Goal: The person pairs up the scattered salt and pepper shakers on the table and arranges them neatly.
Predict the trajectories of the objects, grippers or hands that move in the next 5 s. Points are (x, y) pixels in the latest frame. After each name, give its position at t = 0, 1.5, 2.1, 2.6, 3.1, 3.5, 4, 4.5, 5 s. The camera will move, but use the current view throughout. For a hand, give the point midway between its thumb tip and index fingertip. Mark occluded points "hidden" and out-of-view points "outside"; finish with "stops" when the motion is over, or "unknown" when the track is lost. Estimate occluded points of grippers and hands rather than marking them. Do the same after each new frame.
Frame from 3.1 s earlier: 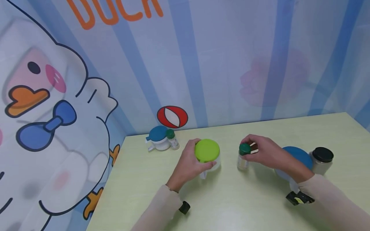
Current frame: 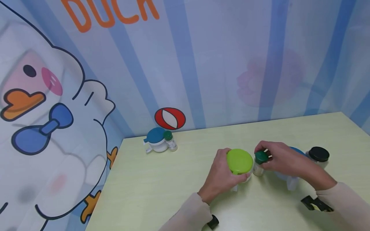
left hand: (236, 159) (235, 162) (236, 163) (236, 162) (231, 161) (216, 159) (188, 145) (169, 139) (161, 133)
right hand: (251, 157) (250, 156) (249, 156) (249, 156) (245, 155) (235, 151) (209, 142) (191, 141) (180, 139)

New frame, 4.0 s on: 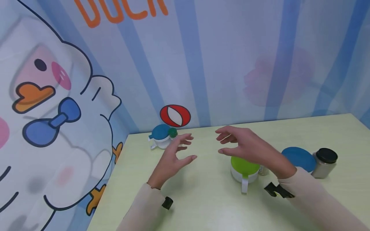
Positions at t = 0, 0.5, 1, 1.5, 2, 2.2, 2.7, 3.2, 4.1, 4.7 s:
small white container with blue lid: (162, 136) (162, 136) (162, 136) (162, 136) (163, 136) (163, 137) (164, 141) (165, 142) (165, 145) (168, 147)
small shaker with green cap: (174, 134) (174, 134) (174, 134) (174, 134) (175, 138) (175, 138) (177, 137) (178, 138) (181, 141) (191, 144)
left hand: (193, 142) (174, 136) (166, 130) (165, 129) (164, 129) (164, 130) (163, 135) (165, 136) (165, 139) (168, 141)
right hand: (215, 140) (196, 139) (185, 137) (180, 132) (178, 129) (178, 130) (176, 130) (175, 132) (178, 135) (187, 139)

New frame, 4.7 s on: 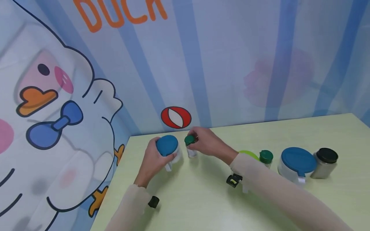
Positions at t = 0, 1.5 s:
small white container with blue lid: (168, 149) (197, 166)
small shaker with green cap: (191, 146) (219, 168)
left hand: (169, 143) (196, 158)
right hand: (187, 141) (213, 161)

